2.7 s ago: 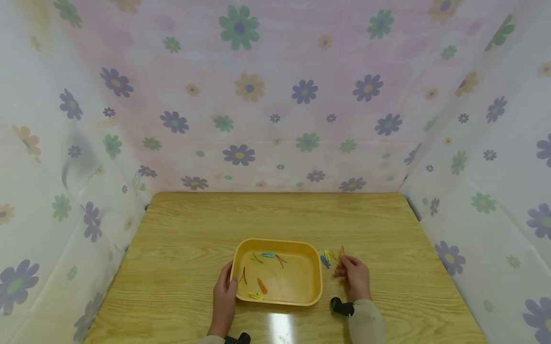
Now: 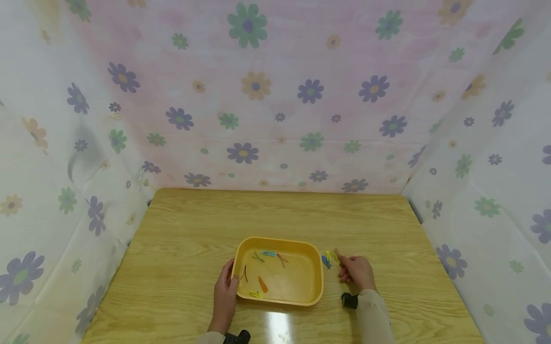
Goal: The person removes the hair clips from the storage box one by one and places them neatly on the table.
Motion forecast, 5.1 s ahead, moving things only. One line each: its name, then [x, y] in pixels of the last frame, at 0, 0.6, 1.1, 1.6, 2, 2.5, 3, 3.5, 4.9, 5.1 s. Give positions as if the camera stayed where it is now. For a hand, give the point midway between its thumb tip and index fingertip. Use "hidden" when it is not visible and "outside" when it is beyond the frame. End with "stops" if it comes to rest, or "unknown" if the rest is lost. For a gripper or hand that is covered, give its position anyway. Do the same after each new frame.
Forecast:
right hand: [345, 262] [345, 262] [345, 262] [350, 264] [350, 265] [348, 265] [351, 261] [345, 260] [314, 261] [309, 263]

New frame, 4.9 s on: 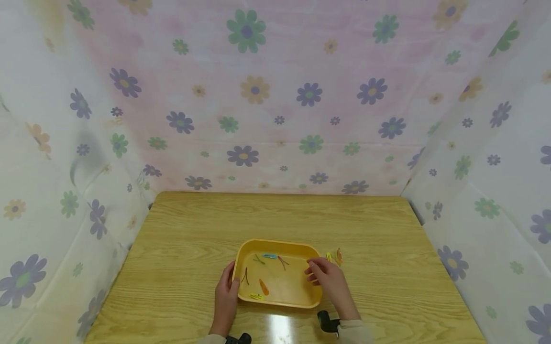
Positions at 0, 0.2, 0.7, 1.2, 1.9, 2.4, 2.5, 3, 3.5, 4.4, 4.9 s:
right hand: [315, 263] [309, 265] [296, 272] [280, 279] [269, 284] [267, 284] [266, 284] [262, 287] [263, 291] [271, 287] [273, 286]

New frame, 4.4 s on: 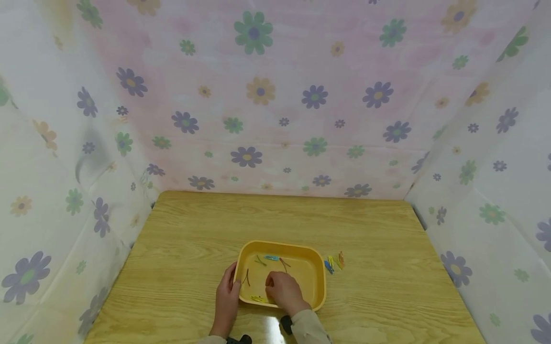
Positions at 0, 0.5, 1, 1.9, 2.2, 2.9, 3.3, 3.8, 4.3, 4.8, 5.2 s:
orange hair clip: hidden hidden hidden [277, 272] [280, 271] [291, 271] [297, 267] [309, 261] [322, 257] [333, 255] [338, 260]
right hand: [273, 289] [275, 288] [273, 284] [277, 274] [283, 274] [294, 275] [300, 269] [313, 260] [324, 257] [336, 254] [343, 260]

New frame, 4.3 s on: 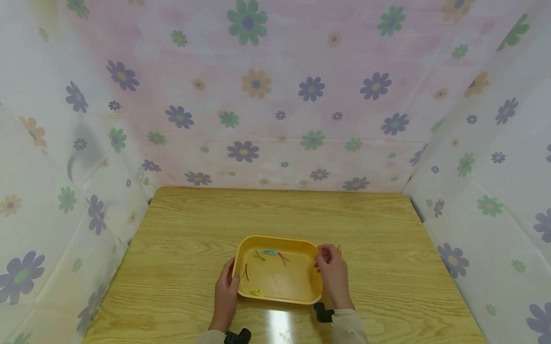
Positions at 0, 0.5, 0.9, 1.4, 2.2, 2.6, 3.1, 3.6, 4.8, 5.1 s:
orange hair clip: [320, 251] [331, 249] [336, 254] [344, 257] [348, 258] [350, 254] [351, 253] [347, 251] [344, 248] [344, 248]
right hand: [322, 252] [335, 248] [341, 255] [350, 258] [355, 262] [356, 258] [356, 258] [353, 258] [353, 257] [356, 255]

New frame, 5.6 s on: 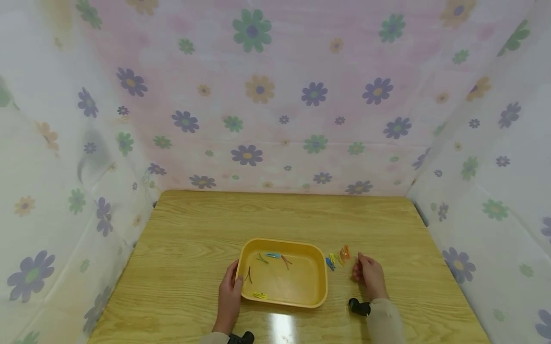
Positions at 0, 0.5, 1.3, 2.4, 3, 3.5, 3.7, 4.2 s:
right hand: [363, 259] [356, 262] [330, 260] [307, 272] [292, 276] [278, 278] [273, 277] [267, 282]

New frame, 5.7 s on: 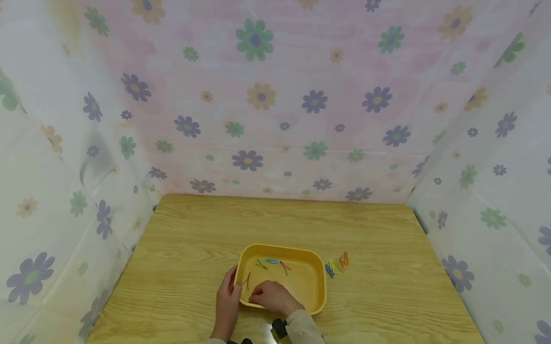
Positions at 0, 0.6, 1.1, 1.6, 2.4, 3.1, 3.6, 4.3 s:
yellow hair clip: hidden hidden [260, 289] [265, 279] [280, 268] [289, 263] [297, 260] [303, 260]
right hand: [254, 303] [258, 300] [261, 291] [267, 282] [282, 271] [295, 267] [304, 264] [312, 261]

